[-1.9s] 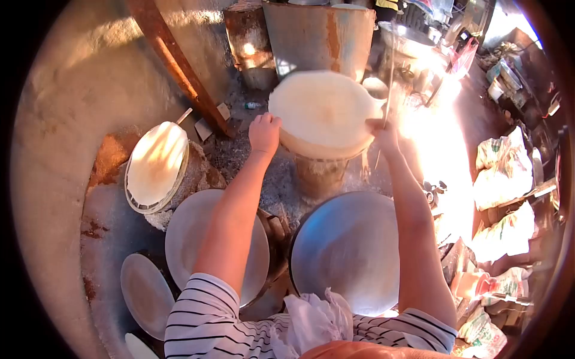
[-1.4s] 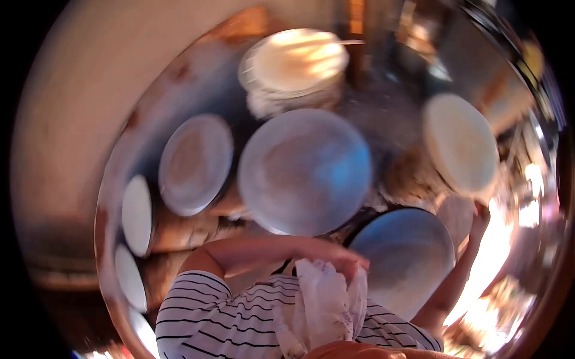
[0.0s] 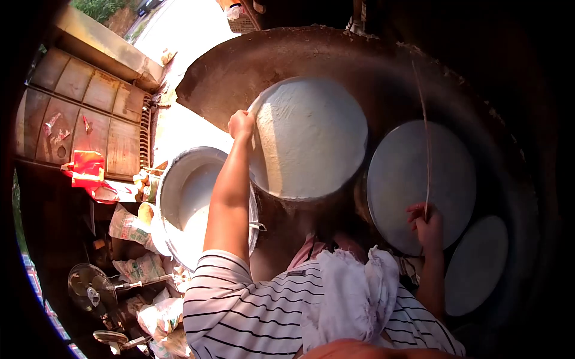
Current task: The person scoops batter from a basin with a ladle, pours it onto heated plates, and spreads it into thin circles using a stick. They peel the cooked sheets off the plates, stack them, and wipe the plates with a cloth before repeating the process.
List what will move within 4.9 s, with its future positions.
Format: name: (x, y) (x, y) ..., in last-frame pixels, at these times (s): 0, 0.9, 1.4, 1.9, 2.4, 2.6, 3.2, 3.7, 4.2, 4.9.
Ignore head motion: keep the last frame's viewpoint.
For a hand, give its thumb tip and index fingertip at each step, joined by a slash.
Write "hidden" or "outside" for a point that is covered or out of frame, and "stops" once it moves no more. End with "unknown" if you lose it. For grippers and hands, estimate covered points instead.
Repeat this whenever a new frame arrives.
long wooden spreading stick: (426, 144) (466, 246) outside hidden outside hidden (374, 325) (231, 229) (234, 231) (131, 282)
metal ladle: (255, 225) (255, 225) hidden hidden hidden hidden (239, 231) (231, 239) (233, 220) (107, 259)
thin round cooked sheet: (307, 137) (369, 258) outside outside outside stops
left hand: (250, 114)/(247, 115) (298, 300)/(293, 303) unknown
right hand: (417, 218)/(414, 208) (418, 247)/(429, 246) outside outside outside outside (348, 352)/(347, 346) (245, 238)/(247, 233) (244, 250)/(243, 237) (155, 308)/(145, 288)

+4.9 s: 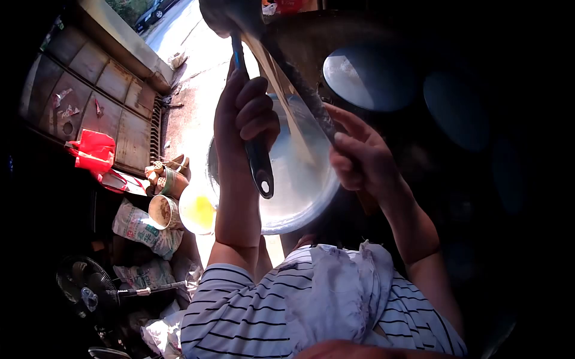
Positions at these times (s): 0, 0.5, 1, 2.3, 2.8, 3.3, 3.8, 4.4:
long wooden spreading stick: (305, 94) (319, 149) (340, 164) outside outside outside outside (473, 356)
metal ladle: (243, 81) (260, 133) (279, 137) outside (472, 353) (484, 343) (495, 333) (492, 328)
left hand: (236, 71)/(234, 97) (255, 138)/(251, 145) (267, 150)/(281, 134) outside (472, 356)/outside (487, 337)/(486, 345) (495, 326)/(497, 331) (487, 324)/(492, 325)
right hand: (340, 136)/(322, 109) (341, 181)/(332, 164) (359, 212)/(351, 194) (439, 351)/outside (449, 358)/outside (456, 354)/(458, 356) (461, 356)/(464, 357) outside

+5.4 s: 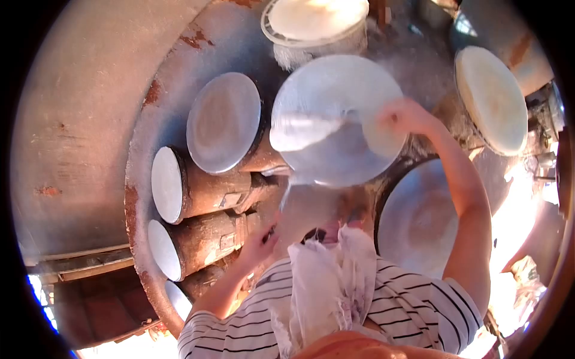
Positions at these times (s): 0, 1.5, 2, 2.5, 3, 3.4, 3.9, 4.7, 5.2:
long wooden spreading stick: (337, 121) (307, 193) (342, 190) (375, 158) (386, 174) (354, 168) (324, 167) (431, 306) (445, 291)
metal ladle: (285, 197) (171, 187) (197, 182) (290, 163) (299, 132) (296, 140) (290, 171) (393, 317) (448, 282)
left hand: (278, 231)/(276, 209) (183, 215)/(175, 183) (206, 212)/(200, 179) (290, 197)/(291, 158) (293, 133)/(305, 124) (301, 135)/(298, 135) (289, 164)/(283, 170) (398, 311)/(379, 315) (445, 287)/(455, 280)
right hand: (391, 126)/(382, 121) (298, 217)/(307, 206) (337, 231)/(345, 220) (373, 188)/(379, 173) (370, 223)/(377, 206) (365, 203)/(369, 190) (339, 195)/(342, 182) (394, 318)/(408, 314) (410, 299)/(425, 299)

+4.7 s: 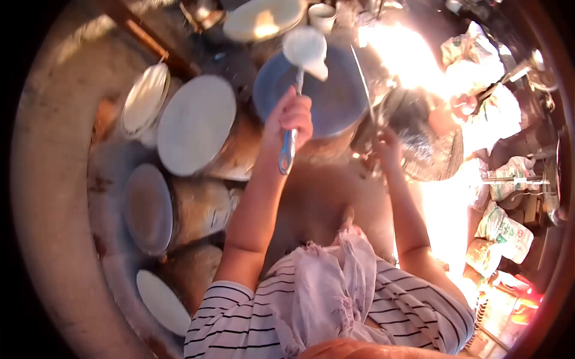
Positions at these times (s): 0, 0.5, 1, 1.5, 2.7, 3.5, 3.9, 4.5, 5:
long wooden spreading stick: (367, 94) (365, 86) (347, 85) (330, 71) (299, 78) (319, 90) (333, 83) (377, 102) (308, 150)
metal ladle: (297, 94) (342, 74) (297, 68) (266, 77) (271, 118) (324, 147) (297, 163) (308, 150) (200, 184)
left hand: (291, 89)/(285, 106) (346, 77)/(345, 68) (301, 77)/(301, 63) (271, 93)/(266, 79) (296, 132)/(273, 126) (349, 175)/(326, 159) (332, 181)/(306, 171) (328, 180)/(308, 161) (235, 217)/(207, 195)
right hand: (376, 140)/(376, 124) (363, 124)/(368, 107) (348, 129)/(346, 114) (343, 104)/(338, 93) (340, 83)/(327, 80) (349, 68)/(340, 70) (362, 58)/(355, 60) (422, 98)/(415, 96) (321, 184)/(319, 174)

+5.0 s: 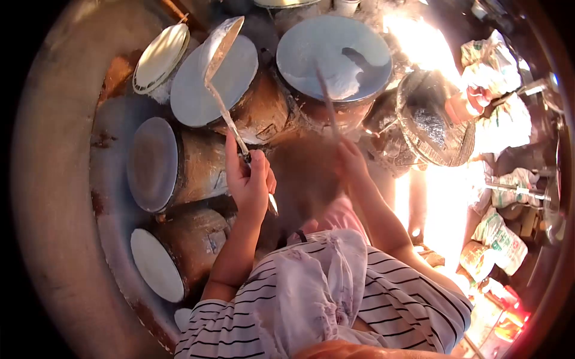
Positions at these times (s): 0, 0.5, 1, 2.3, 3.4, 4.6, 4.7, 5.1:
long wooden spreading stick: (330, 109) (350, 106) (395, 107) (362, 86) (335, 357) outside outside outside
metal ladle: (225, 112) (257, 84) (321, 50) (336, 60) (368, 347) hidden outside outside
left hand: (258, 150)/(229, 127) (283, 123)/(257, 100) (336, 84)/(317, 61) (343, 56)/(338, 62) (366, 347)/(365, 347) unknown
right hand: (339, 144)/(337, 135) (372, 119)/(369, 116) (407, 120)/(401, 118) (371, 124)/(371, 116) (327, 346)/(327, 343) outside outside outside

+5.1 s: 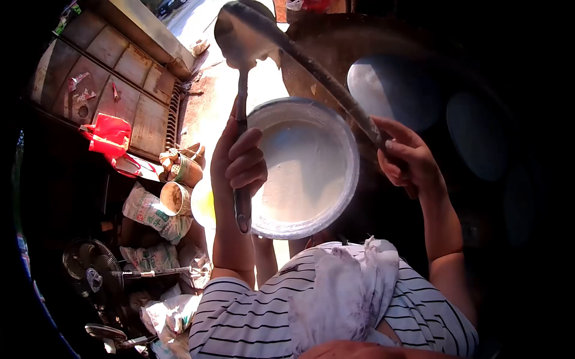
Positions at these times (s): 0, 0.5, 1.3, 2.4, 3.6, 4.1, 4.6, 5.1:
long wooden spreading stick: (331, 85) (418, 156) (476, 343) (499, 322) (510, 308) (512, 305) (511, 305) (507, 308)
metal ladle: (242, 108) (374, 129) (501, 333) (516, 301) (529, 282) (524, 285) (506, 297) (496, 312)
left hand: (229, 119)/(229, 147) (369, 126)/(358, 140) (503, 331)/(502, 329) (514, 303)/(517, 302) (523, 288)/(528, 281) (515, 295)/(521, 285) (497, 304)/(505, 296) (486, 319)/(494, 312)
right hand: (390, 143)/(368, 116) (432, 211)/(423, 196) (461, 340)/(464, 340) (488, 321)/(492, 322) (494, 318)/(499, 315) (496, 323)/(502, 317) (494, 328)/(499, 323) (495, 329)/(499, 325)

